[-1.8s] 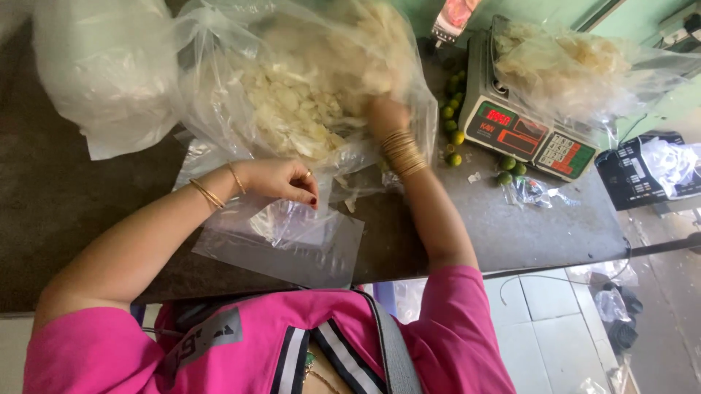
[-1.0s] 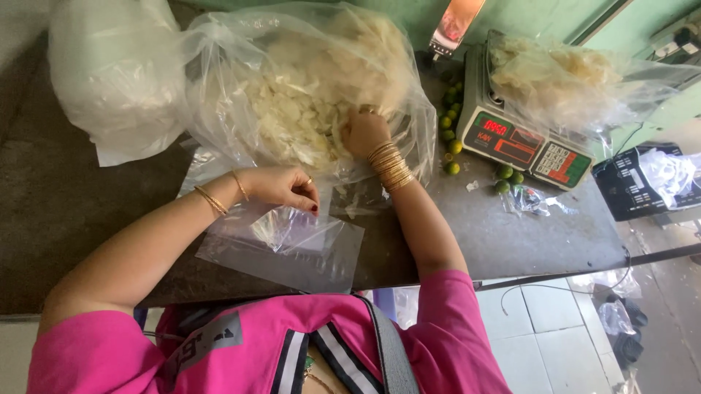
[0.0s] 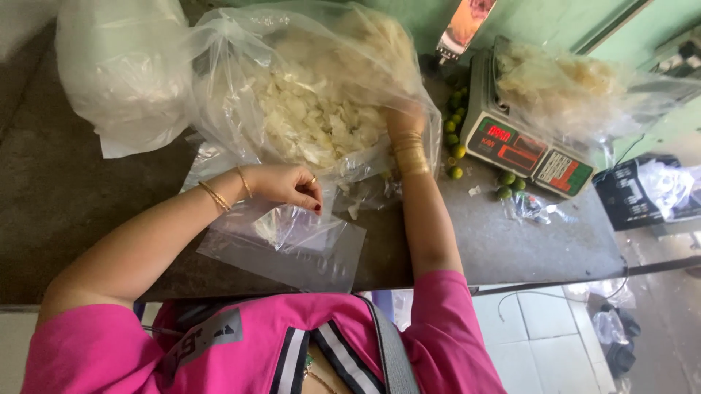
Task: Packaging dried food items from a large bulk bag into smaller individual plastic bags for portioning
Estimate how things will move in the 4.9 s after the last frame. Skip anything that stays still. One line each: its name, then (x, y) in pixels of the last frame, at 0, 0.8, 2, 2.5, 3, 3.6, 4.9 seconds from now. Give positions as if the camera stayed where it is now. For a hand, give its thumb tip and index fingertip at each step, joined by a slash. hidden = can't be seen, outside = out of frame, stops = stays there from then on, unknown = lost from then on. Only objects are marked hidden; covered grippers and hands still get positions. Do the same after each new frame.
small clear plastic bag: (278, 227) (291, 209) (300, 178) (310, 183) (298, 177) (299, 176) (293, 175)
handful of pale dried food pieces: hidden (343, 131) (350, 113) (327, 189) hidden hidden hidden
left hand: (320, 208)/(322, 211) (331, 184)/(334, 191) (327, 107)/(334, 104) (333, 130)/(338, 126) (327, 122)/(332, 121) (324, 112)/(328, 112) (319, 112)/(323, 112)
right hand: (397, 99)/(397, 106) (333, 164)/(330, 105) (352, 102)/(326, 116) (336, 131)/(360, 151) (346, 103)/(329, 111) (335, 137)/(342, 137) (351, 92)/(351, 102)

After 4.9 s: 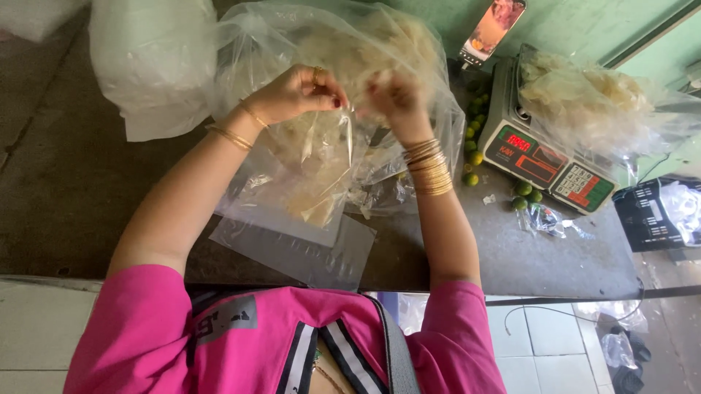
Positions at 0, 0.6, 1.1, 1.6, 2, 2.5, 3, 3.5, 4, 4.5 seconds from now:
small clear plastic bag: (309, 166) (307, 168) (306, 169) (307, 166) (304, 169) (322, 177) (274, 177) (294, 182) (310, 181) (308, 180)
left hand: (338, 106)/(343, 106) (335, 107)/(341, 107) (333, 105)/(338, 106) (335, 101)/(339, 101) (332, 102)/(337, 103) (346, 119)/(352, 119) (308, 119)/(314, 117) (325, 121)/(329, 119) (344, 122)/(348, 115) (345, 118)/(349, 113)
right hand: (371, 90)/(370, 100) (353, 110)/(349, 95) (352, 122)/(338, 106) (350, 99)/(338, 87) (365, 134)/(363, 123) (404, 110)/(421, 102) (371, 114)/(366, 119) (390, 106)/(390, 111) (375, 159)/(374, 133) (379, 110)/(380, 117)

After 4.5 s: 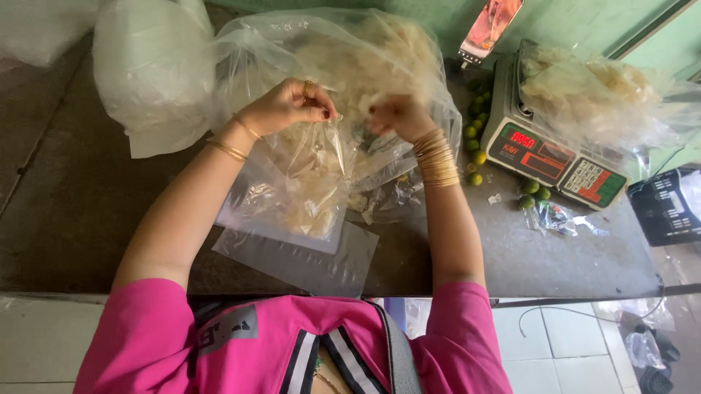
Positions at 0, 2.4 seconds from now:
left hand: (334, 119)/(339, 114) (326, 93)/(329, 92)

